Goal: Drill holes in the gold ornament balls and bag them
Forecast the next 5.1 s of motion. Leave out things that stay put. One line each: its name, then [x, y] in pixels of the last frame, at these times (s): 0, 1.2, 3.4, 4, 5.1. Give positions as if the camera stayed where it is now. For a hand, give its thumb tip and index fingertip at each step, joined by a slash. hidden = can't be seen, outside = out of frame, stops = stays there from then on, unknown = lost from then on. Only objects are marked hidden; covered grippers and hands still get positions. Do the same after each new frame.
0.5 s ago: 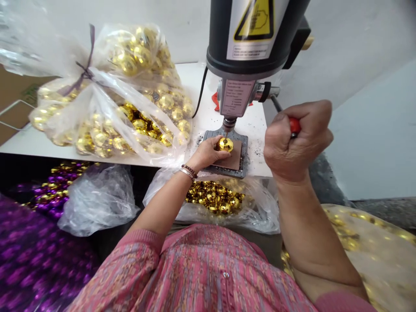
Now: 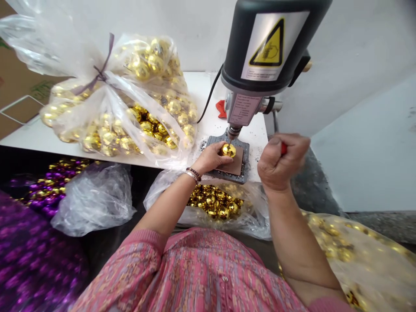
drill press feed lever with red knob: [279, 134] [293, 101] [299, 86] [290, 125] [292, 102]
gold ornament ball: hidden hidden [227, 151] [229, 152] [222, 172]
left hand: [232, 160]/[232, 151] [175, 145]/[176, 143] [231, 160]/[229, 144] [231, 161]/[230, 146] [226, 182]/[226, 163]
right hand: [275, 141]/[271, 141] [320, 77]/[319, 89] [327, 19]/[332, 50] [284, 127]/[282, 132] [320, 71]/[318, 89]

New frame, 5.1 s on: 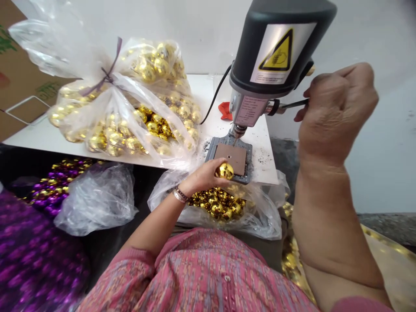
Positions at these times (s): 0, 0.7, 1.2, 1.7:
right hand: [323, 75]/[322, 91] [321, 86]/[315, 100] [316, 89]/[312, 101] [314, 86]/[315, 99]

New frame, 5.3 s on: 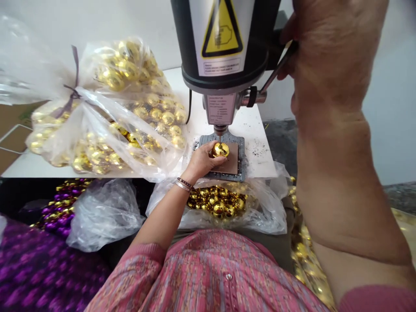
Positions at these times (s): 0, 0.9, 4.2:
drill press feed lever with red knob: [277, 71] [269, 123] hidden
right hand: outside/[305, 12] [270, 131]/[264, 131] unknown

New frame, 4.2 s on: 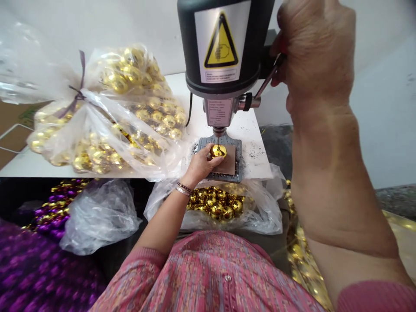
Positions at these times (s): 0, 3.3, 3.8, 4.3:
gold ornament ball: hidden [198, 167] [212, 152] [218, 152]
left hand: [222, 158]/[219, 148] [202, 174]/[195, 159] [216, 158]/[213, 148] [222, 161]/[221, 146]

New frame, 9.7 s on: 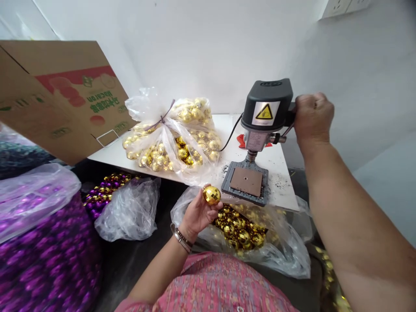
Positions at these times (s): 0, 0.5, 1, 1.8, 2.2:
gold ornament ball: [212, 196] [208, 201] [229, 185] [243, 172] [246, 174]
left hand: [204, 186]/[210, 187] [204, 195]/[212, 194] [231, 179]/[228, 175] [247, 178]/[244, 168] [247, 181]/[248, 169]

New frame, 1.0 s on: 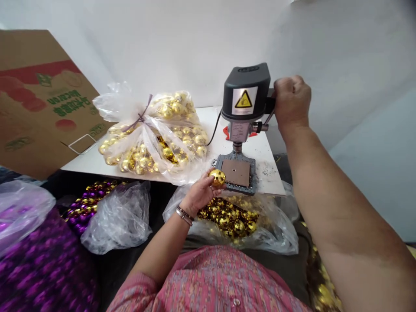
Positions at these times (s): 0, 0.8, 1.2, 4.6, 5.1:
gold ornament ball: [217, 179] [231, 164] [233, 165] hidden hidden
gold ornament ball: hidden hidden hidden [171, 163] [216, 169]
left hand: [218, 173]/[215, 169] [235, 169]/[231, 160] [235, 173]/[235, 160] [164, 159]/[175, 155] [221, 165]/[218, 166]
right hand: [279, 80]/[278, 93] [284, 73]/[282, 86] [286, 66]/[285, 85] unknown

